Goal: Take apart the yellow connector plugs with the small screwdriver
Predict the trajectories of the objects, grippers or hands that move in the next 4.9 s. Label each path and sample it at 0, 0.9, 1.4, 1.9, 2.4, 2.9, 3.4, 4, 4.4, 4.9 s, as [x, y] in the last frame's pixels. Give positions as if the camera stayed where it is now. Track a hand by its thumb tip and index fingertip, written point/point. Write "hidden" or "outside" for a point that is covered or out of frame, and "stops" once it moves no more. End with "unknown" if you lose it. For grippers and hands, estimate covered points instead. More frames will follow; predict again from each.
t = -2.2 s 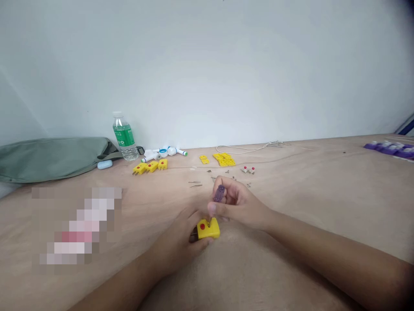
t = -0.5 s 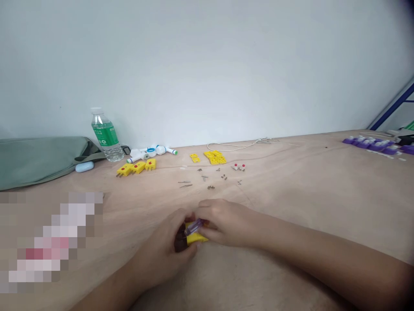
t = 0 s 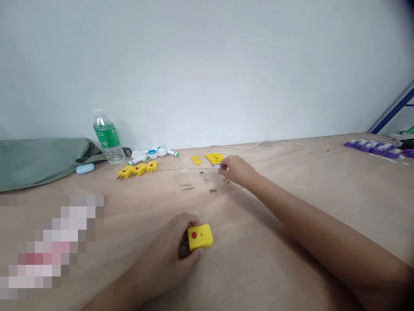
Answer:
small purple-handled screwdriver: [222, 167] [208, 229] [209, 235] [225, 200] [224, 194] [237, 148] [232, 159] [214, 199] [231, 219] [227, 217]
yellow plug cover: [201, 234] [206, 236] [206, 235] [211, 205] [222, 207] [233, 156] [230, 156] [224, 157] stops
small white cable clamp: hidden hidden hidden [211, 236] [209, 238] [209, 237] [208, 237] [209, 237] [205, 247] [206, 245]
left hand: [195, 250]/[201, 229] [200, 252]/[197, 230] [197, 248]/[193, 235] [195, 252]/[197, 233] [190, 253]/[197, 235] [188, 257]/[195, 236] [189, 259]/[194, 238] [196, 253]/[207, 239] [192, 250]/[207, 240] [200, 250]/[209, 248]
right hand: [221, 169]/[223, 173] [208, 258]/[197, 237] [206, 252]/[196, 235] [215, 210]/[209, 204] [222, 196]/[226, 202] [234, 150]/[237, 150] unknown

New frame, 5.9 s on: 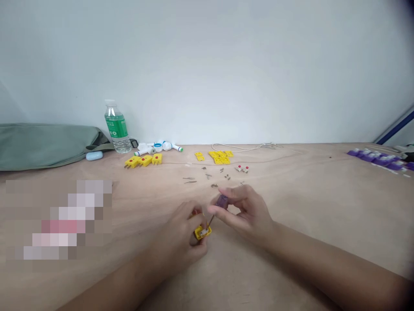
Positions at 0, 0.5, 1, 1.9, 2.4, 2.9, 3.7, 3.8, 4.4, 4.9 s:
small purple-handled screwdriver: [218, 208] [214, 199] [215, 207] [217, 199] [213, 201] [212, 206] [210, 200] [211, 199] [217, 201] [211, 204]
right hand: [213, 211]/[221, 196] [210, 197]/[216, 196] [209, 216]/[217, 198] [210, 201]/[226, 199] [217, 202]/[203, 198] [212, 210]/[206, 211] [213, 204]/[201, 206] [213, 212]/[205, 201] [211, 214]/[206, 204] [210, 212]/[206, 218]

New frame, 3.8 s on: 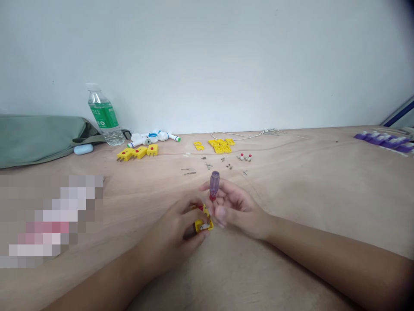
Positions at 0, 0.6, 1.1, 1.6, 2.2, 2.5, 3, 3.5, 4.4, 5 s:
small purple-handled screwdriver: [213, 194] [220, 195] [213, 199] [214, 194] [227, 219] [227, 225] [228, 231] [231, 221] [240, 200] [208, 149]
small metal screw: hidden hidden hidden hidden hidden hidden hidden [210, 212] [218, 191] [207, 155]
left hand: [203, 231]/[215, 227] [202, 231]/[215, 225] [201, 231]/[217, 224] [205, 226]/[215, 230] [204, 219]/[208, 222] [204, 221]/[208, 220] [207, 225]/[209, 223] [205, 221]/[202, 208] [204, 235]/[203, 210] [204, 238]/[203, 210]
right hand: [215, 209]/[206, 195] [213, 210]/[206, 199] [212, 208]/[208, 214] [215, 201]/[201, 210] [227, 217]/[215, 220] [213, 229]/[211, 220] [213, 227]/[212, 226] [215, 214]/[215, 213] [224, 192]/[224, 192] [209, 153]/[212, 152]

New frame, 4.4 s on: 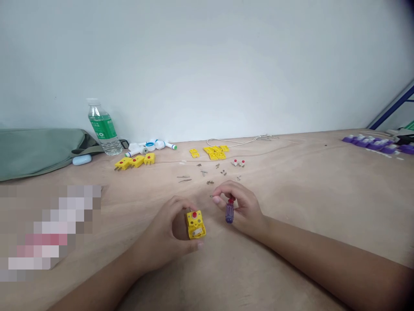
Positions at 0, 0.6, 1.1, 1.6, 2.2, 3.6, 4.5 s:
small purple-handled screwdriver: [231, 205] [203, 156] [206, 158] [206, 155] [220, 130] [192, 207] [198, 210]
small metal screw: [212, 197] [203, 162] [204, 164] [202, 164] [198, 164] stops
left hand: [198, 240]/[197, 215] [199, 243]/[197, 215] [197, 244]/[197, 216] [197, 244]/[198, 217] [186, 239]/[198, 217] [199, 237]/[195, 237] [199, 238]/[196, 234]
right hand: [216, 198]/[216, 198] [204, 160]/[207, 158] [207, 162]/[209, 159] [203, 161]/[207, 162] [219, 122]/[217, 130] [179, 217]/[196, 202] [195, 202]/[185, 214]

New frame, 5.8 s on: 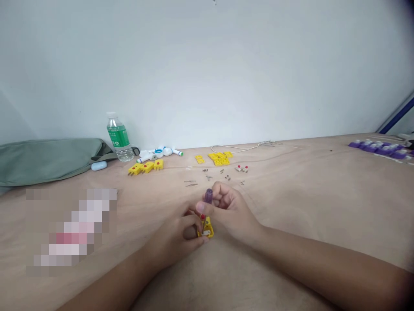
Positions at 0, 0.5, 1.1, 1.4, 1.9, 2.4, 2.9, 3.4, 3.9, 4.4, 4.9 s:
small purple-handled screwdriver: [207, 202] [203, 215] [207, 197] [205, 200] [206, 206] [210, 213] [204, 208] [203, 203] [202, 199] [205, 206] [204, 206]
left hand: [204, 237]/[200, 235] [205, 236]/[204, 237] [204, 236]/[202, 236] [204, 237]/[205, 235] [203, 237]/[208, 231] [205, 236]/[207, 234] [206, 238]/[211, 230] [204, 237]/[207, 232] [203, 238]/[209, 231] [202, 235]/[214, 234] [201, 233]/[208, 237]
right hand: [198, 209]/[214, 204] [204, 222]/[192, 229] [204, 197]/[206, 197] [208, 201]/[195, 207] [203, 213]/[206, 212] [203, 228]/[211, 212] [202, 225]/[198, 203] [204, 211]/[193, 214] [204, 207]/[197, 210] [202, 220]/[212, 216] [204, 216]/[197, 224]

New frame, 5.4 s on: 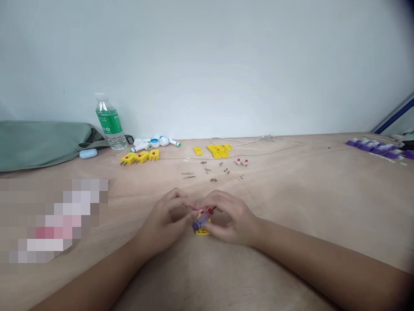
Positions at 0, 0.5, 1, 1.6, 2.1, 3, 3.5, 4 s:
small purple-handled screwdriver: [205, 217] [212, 233] [216, 231] [231, 203] [233, 195] [231, 196] [234, 187] [239, 184]
small white cable clamp: hidden hidden [204, 212] [226, 192] [226, 186] [186, 160] stops
small metal screw: [194, 212] [198, 211] [200, 180] [201, 162] stops
left hand: [196, 214]/[199, 214] [196, 211]/[193, 218] [192, 199]/[189, 210] [200, 162]/[199, 159] [221, 181]/[220, 181] [186, 160]/[185, 159] [207, 213]/[202, 199] [202, 233]/[214, 214]
right hand: [204, 223]/[198, 212] [206, 213]/[205, 222] [212, 214]/[212, 218] [226, 196]/[225, 197] [229, 188]/[227, 189] [226, 191]/[222, 191] [232, 189]/[221, 177] [240, 185]/[227, 187]

